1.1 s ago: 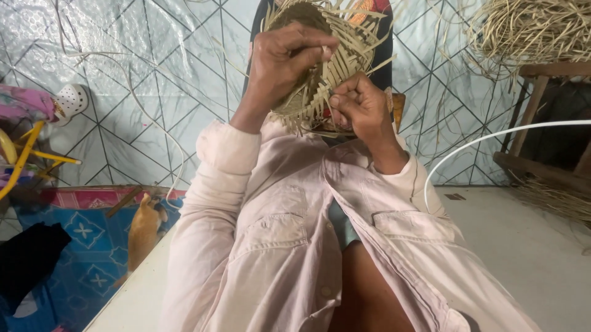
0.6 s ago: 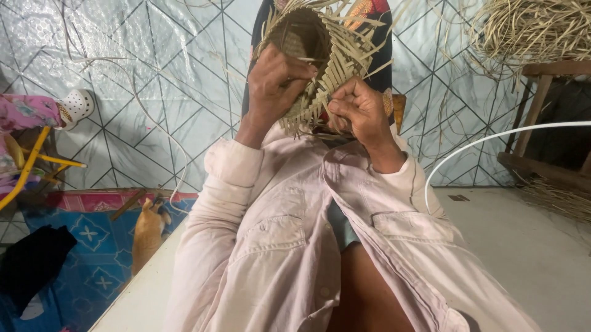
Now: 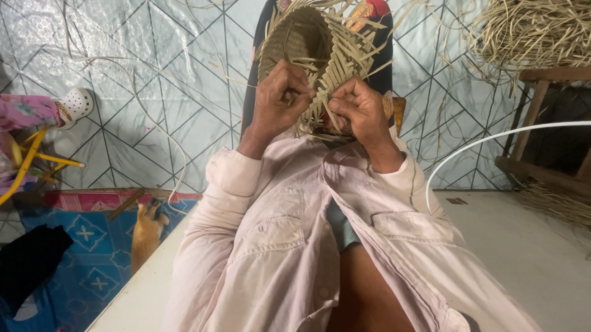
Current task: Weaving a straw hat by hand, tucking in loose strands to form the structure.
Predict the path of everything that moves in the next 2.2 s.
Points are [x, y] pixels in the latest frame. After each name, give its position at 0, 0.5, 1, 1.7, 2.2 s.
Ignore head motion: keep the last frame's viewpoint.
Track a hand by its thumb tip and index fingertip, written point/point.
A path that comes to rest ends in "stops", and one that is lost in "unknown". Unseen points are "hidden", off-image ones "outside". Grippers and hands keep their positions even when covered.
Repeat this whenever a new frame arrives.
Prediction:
partly woven straw hat: [314, 58] [315, 57] [315, 56] [322, 52] [337, 50]
left hand: [313, 91]/[301, 94] [314, 89]/[310, 86] [316, 89]/[312, 88] [323, 79]/[322, 74] [345, 64]/[337, 75]
right hand: [331, 104]/[338, 100] [334, 101]/[336, 97] [336, 103]/[341, 99] [341, 96]/[346, 94] [352, 90]/[356, 88]

